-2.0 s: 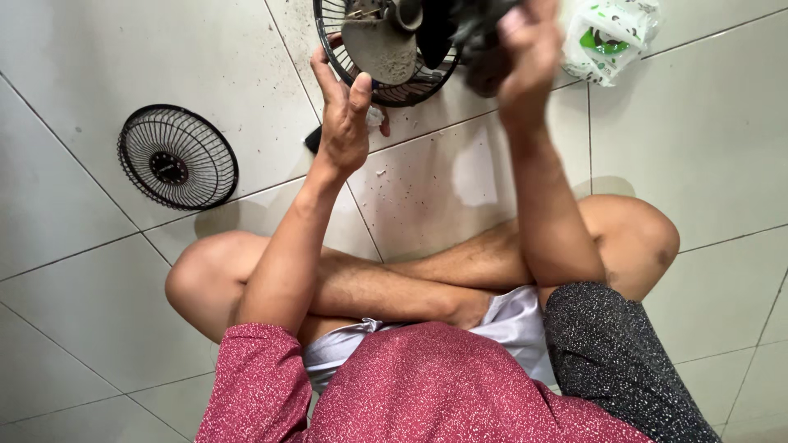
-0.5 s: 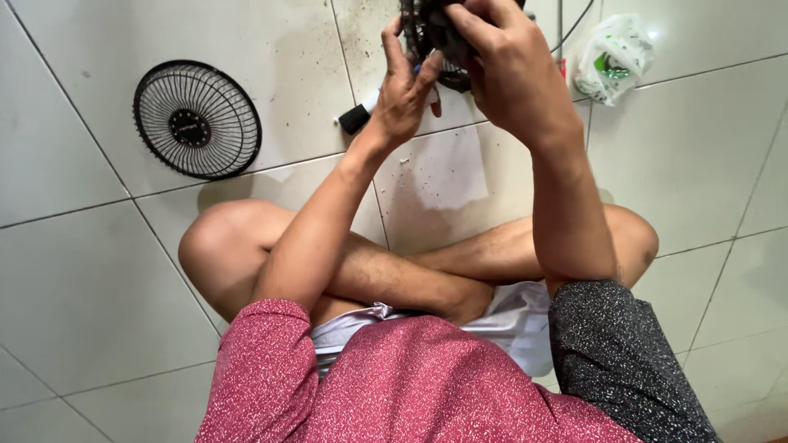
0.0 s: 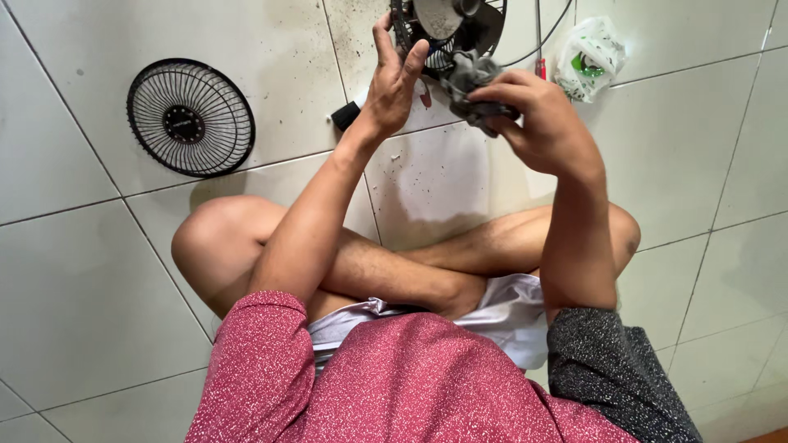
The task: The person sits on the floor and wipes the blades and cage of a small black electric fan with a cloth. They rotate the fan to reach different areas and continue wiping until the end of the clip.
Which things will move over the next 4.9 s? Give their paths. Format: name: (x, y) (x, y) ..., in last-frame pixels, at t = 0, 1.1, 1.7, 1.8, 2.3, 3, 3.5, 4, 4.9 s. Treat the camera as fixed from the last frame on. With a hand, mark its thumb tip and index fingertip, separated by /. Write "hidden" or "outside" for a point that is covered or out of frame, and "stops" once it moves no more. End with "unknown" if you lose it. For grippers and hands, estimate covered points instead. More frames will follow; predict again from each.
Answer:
small black electric fan: (451, 17) (450, 22) (450, 21) (444, 17) (452, 21) (451, 22) (444, 15) (434, 24) (436, 22)
gray cloth: (475, 90) (488, 31) (494, 17) (483, 19) (522, 67) (503, 26) (469, 44) (456, 61) (453, 55)
crumpled white tissue: hidden hidden (424, 83) (421, 83) (424, 83) hidden hidden hidden (416, 60)
left hand: (421, 46)/(398, 11) (428, 36)/(399, 6) (427, 38)/(403, 10) (424, 38)/(399, 10) (429, 39)/(401, 9) (430, 37)/(401, 7) (431, 34)/(399, 3) (421, 35)/(399, 9) (434, 35)/(417, 33)
right hand: (490, 122)/(474, 93) (490, 56)/(495, 29) (511, 26)/outside (492, 39)/(505, 9) (543, 77)/(560, 58) (484, 30)/(501, 4) outside (466, 10)/(475, 21) outside/(480, 30)

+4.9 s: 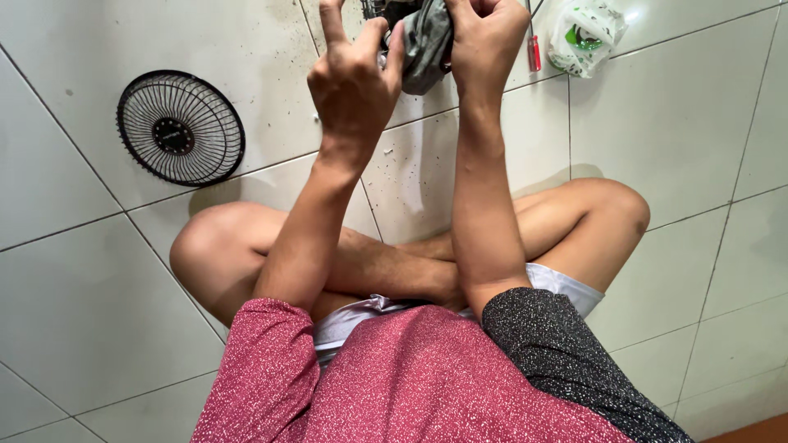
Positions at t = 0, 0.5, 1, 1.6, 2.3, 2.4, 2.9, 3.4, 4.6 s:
small black electric fan: (400, 15) (392, 16) (416, 21) (430, 11) (428, 10) (424, 11) (425, 14) (427, 17) (435, 12)
gray cloth: (426, 46) (467, 33) (511, 19) (505, 15) (472, 18) (466, 20) (477, 46) (471, 16) (523, 21)
crumpled white tissue: (384, 57) (371, 55) (370, 60) (382, 67) (400, 76) hidden hidden hidden hidden
left hand: (400, 29)/(382, 29) (392, 24)/(382, 35) (390, 24)/(378, 35) (398, 30)/(386, 42) (389, 25)/outside (387, 25)/outside (390, 27)/outside stops

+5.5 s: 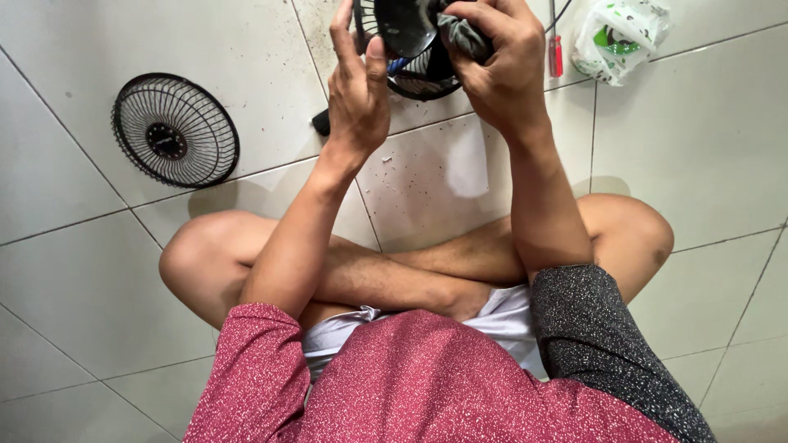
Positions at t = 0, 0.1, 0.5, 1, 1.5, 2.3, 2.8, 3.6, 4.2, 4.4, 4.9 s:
small black electric fan: (419, 27) (417, 26) (423, 28) (421, 31) (428, 36) (433, 34) (433, 34) (440, 35) (432, 38) (432, 40) (423, 31)
gray cloth: (465, 37) (468, 34) (488, 47) (468, 36) (471, 43) (477, 41) (469, 35) (549, 35) (471, 56) (486, 77) (500, 45)
left hand: (373, 42)/outside (371, 41)/outside (374, 46)/outside (383, 46)/outside (384, 48)/outside (391, 46)/outside (394, 43)/outside (385, 43)/outside (388, 41)/outside (384, 41)/outside (392, 39)/outside
right hand: (453, 43)/(451, 12) (455, 43)/(458, 19) (491, 19)/(494, 8) (447, 35)/(457, 11) (477, 52)/(473, 35) (478, 64)/(471, 29) (476, 50)/(475, 25) outside (463, 58)/(464, 40) (469, 71)/(476, 48) (438, 87)/(435, 36)

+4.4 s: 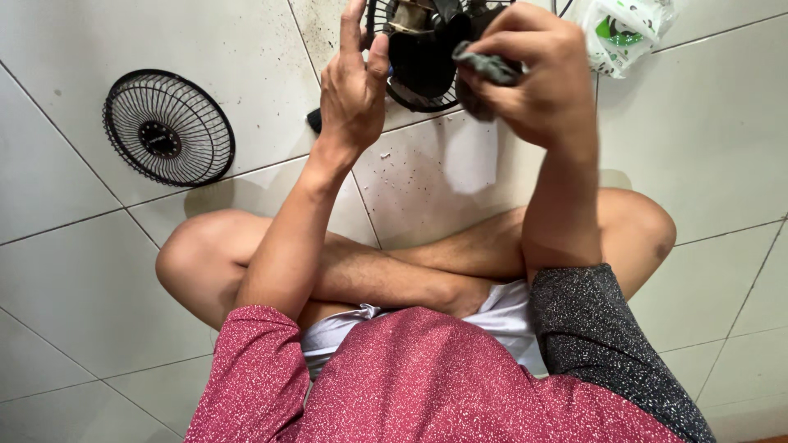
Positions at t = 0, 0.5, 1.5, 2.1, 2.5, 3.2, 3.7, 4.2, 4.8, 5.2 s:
gray cloth: (486, 74) (501, 41) (499, 38) (481, 42) (476, 59) (478, 55) (475, 46) (514, 58) (489, 36) (477, 25)
left hand: (382, 37)/outside (389, 36)/outside (395, 49)/(349, 14) (445, 85)/(434, 31) (442, 75)/(434, 29) (434, 68)/(415, 49) (436, 71)/(417, 53) (442, 94)/(424, 71) (444, 97)/(425, 63) (442, 88)/(425, 66)
right hand: (469, 68)/(476, 44) (437, 84)/(434, 32) (504, 30)/(511, 5) (486, 37)/(480, 4) (492, 62)/(481, 49) (483, 59)/(490, 19) (447, 72)/(466, 38) (454, 105)/(447, 90) (496, 32)/(498, 2) (495, 32)/outside

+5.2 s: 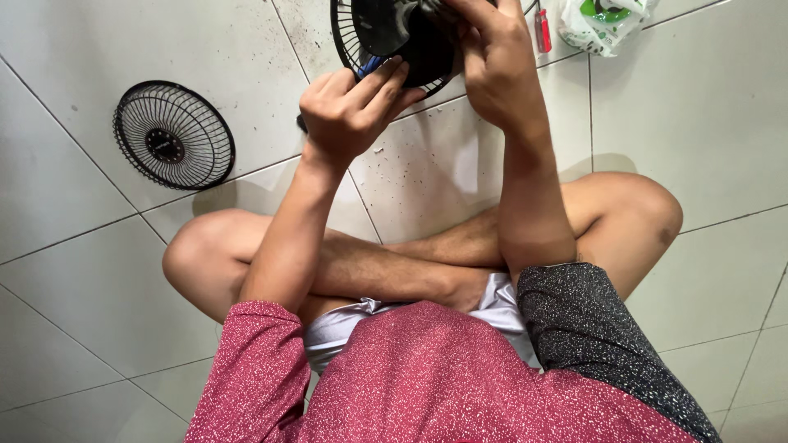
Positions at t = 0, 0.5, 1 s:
gray cloth: (448, 20) (451, 14) (475, 26)
right hand: (467, 26)/outside (470, 33)/(446, 5) (482, 8)/(481, 5)

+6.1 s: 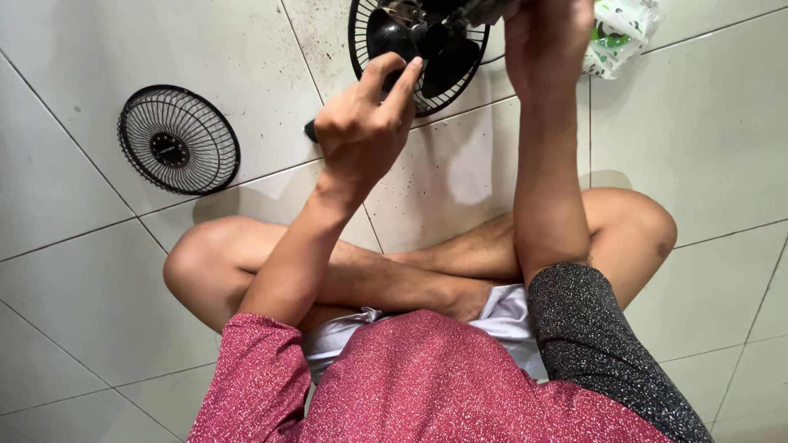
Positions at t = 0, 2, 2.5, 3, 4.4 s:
gray cloth: hidden hidden (432, 25) (503, 25) (546, 5)
left hand: (407, 79)/(415, 57) (406, 69)/(402, 48) (403, 66)/(403, 45) (405, 68)/(402, 50) (408, 97)/(407, 55)

